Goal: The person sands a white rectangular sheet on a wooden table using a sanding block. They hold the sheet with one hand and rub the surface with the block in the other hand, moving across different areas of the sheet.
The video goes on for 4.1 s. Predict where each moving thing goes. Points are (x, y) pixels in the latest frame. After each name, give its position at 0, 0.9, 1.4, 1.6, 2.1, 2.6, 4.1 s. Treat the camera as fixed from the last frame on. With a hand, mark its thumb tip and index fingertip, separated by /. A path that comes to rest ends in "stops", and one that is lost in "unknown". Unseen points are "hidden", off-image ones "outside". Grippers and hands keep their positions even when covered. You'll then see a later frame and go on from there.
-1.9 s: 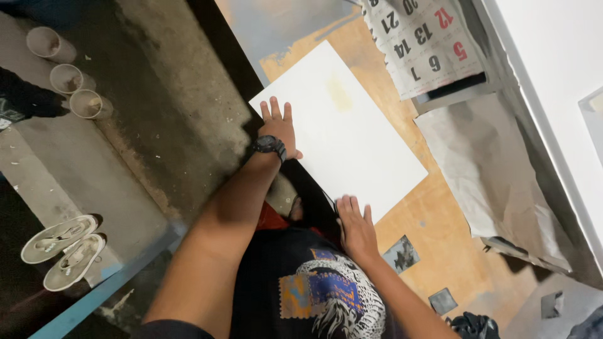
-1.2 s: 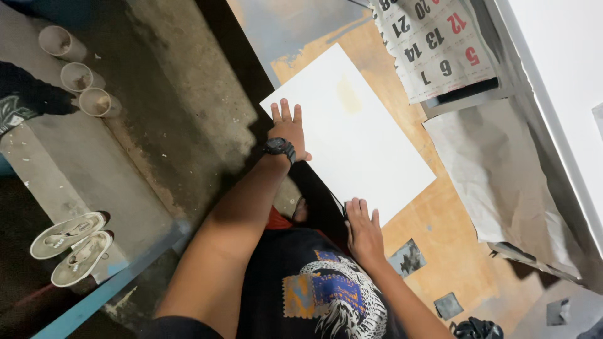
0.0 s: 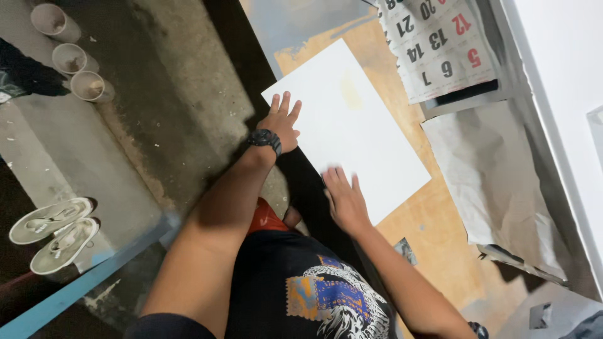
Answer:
left hand: (300, 134)/(301, 106) (293, 127)/(301, 106) (290, 129)/(301, 107) (288, 128)/(300, 107) (287, 128)/(299, 108) (286, 129)/(300, 106) (305, 119)/(299, 106)
right hand: (327, 195)/(326, 176) (332, 204)/(328, 186) (335, 212)/(330, 194) (321, 193)/(315, 175) (343, 220)/(337, 202) (323, 179)/(314, 155) (347, 220)/(339, 197)

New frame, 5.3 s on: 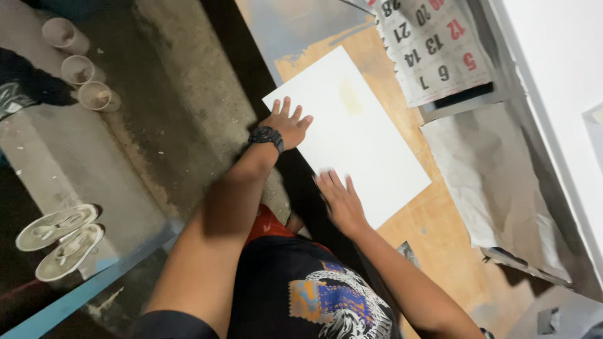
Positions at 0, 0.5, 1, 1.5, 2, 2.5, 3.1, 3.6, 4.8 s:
small worn gray sandpaper piece: hidden hidden hidden hidden hidden hidden (319, 192) (274, 173) (259, 152)
left hand: (311, 122)/(300, 113) (311, 125)/(300, 113) (314, 125)/(301, 113) (319, 124)/(303, 112) (312, 128)/(301, 115) (283, 158)/(288, 152) (322, 211)/(320, 202) (269, 172)/(271, 172) (249, 156)/(253, 156)
right hand: (324, 201)/(318, 183) (306, 168)/(301, 147) (317, 173)/(314, 152) (339, 216)/(341, 199) (324, 206)/(325, 187) (276, 163)/(275, 149) (327, 199)/(324, 193) (380, 192)/(402, 192) (337, 137)/(362, 126)

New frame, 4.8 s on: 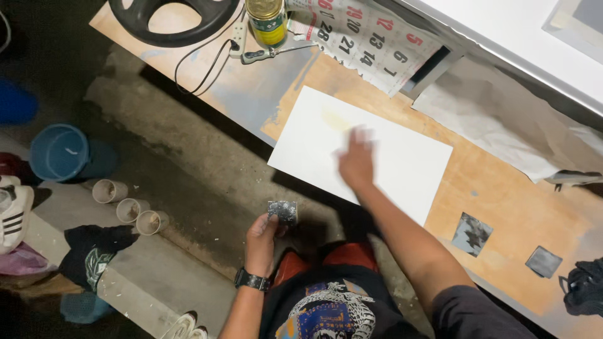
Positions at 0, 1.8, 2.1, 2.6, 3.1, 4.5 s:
small worn gray sandpaper piece: (283, 212) (277, 218) (281, 223) (299, 221) (308, 216) (360, 254)
left hand: (276, 221)/(280, 218) (270, 229)/(274, 224) (274, 233)/(276, 228) (291, 229)/(298, 225) (299, 222)/(304, 220) (353, 261)/(355, 258)
right hand: (338, 162)/(353, 140) (275, 211)/(261, 197) (306, 156)/(312, 142) (388, 153)/(403, 136) (368, 187)/(373, 170) (372, 266)/(363, 258)

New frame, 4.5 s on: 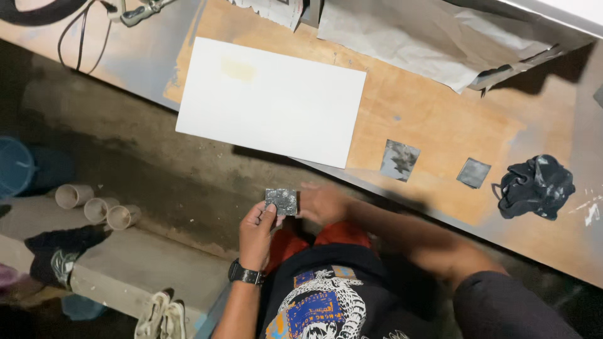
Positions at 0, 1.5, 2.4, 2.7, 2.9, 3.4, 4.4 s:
small worn gray sandpaper piece: (282, 202) (309, 203) (294, 191) (290, 189) (289, 183) (273, 176) (263, 178)
left hand: (274, 210)/(278, 207) (305, 214)/(308, 210) (289, 202)/(293, 197) (286, 199)/(289, 193) (283, 192)/(287, 188) (268, 183)/(273, 179) (258, 189)/(262, 183)
right hand: (296, 211)/(292, 205) (303, 154)/(295, 150) (291, 161)/(283, 158) (304, 100)/(311, 73) (270, 174)/(260, 161) (255, 165)/(248, 136) (277, 93)/(279, 70)

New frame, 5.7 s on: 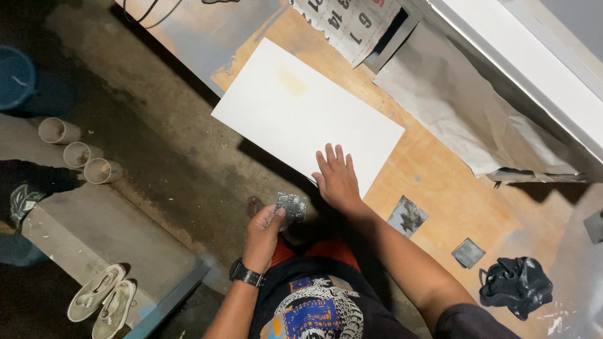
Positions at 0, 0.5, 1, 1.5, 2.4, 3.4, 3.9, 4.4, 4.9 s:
small worn gray sandpaper piece: (291, 207) (294, 208) (301, 204) (335, 208) (330, 165) (349, 140) (339, 113) (338, 122) (351, 156)
left hand: (284, 215)/(288, 210) (289, 215)/(293, 212) (294, 213)/(297, 208) (327, 223)/(321, 211) (294, 189)/(294, 180) (310, 162)/(271, 123) (310, 166)/(272, 124) (314, 163)/(273, 122) (315, 161)/(273, 120)
right hand: (313, 178)/(318, 157) (307, 188)/(306, 169) (315, 191)/(316, 170) (346, 217)/(347, 208) (324, 172)/(330, 164) (338, 147)/(346, 147) (332, 116)/(336, 116) (334, 128)/(337, 132) (348, 159)/(351, 172)

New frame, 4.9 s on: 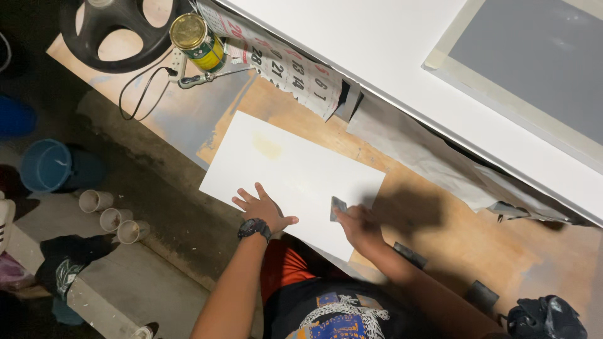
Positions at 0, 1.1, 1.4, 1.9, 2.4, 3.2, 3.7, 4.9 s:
small worn gray sandpaper piece: (338, 209) (305, 160) (333, 216) (317, 196) (297, 160) (306, 182) (292, 155) (316, 190)
right hand: (335, 213)/(341, 224) (307, 173)/(304, 170) (339, 226)/(331, 220) (320, 211)/(314, 201) (301, 173)/(297, 170) (313, 197)/(305, 189) (297, 169)/(292, 166) (319, 205)/(317, 199)

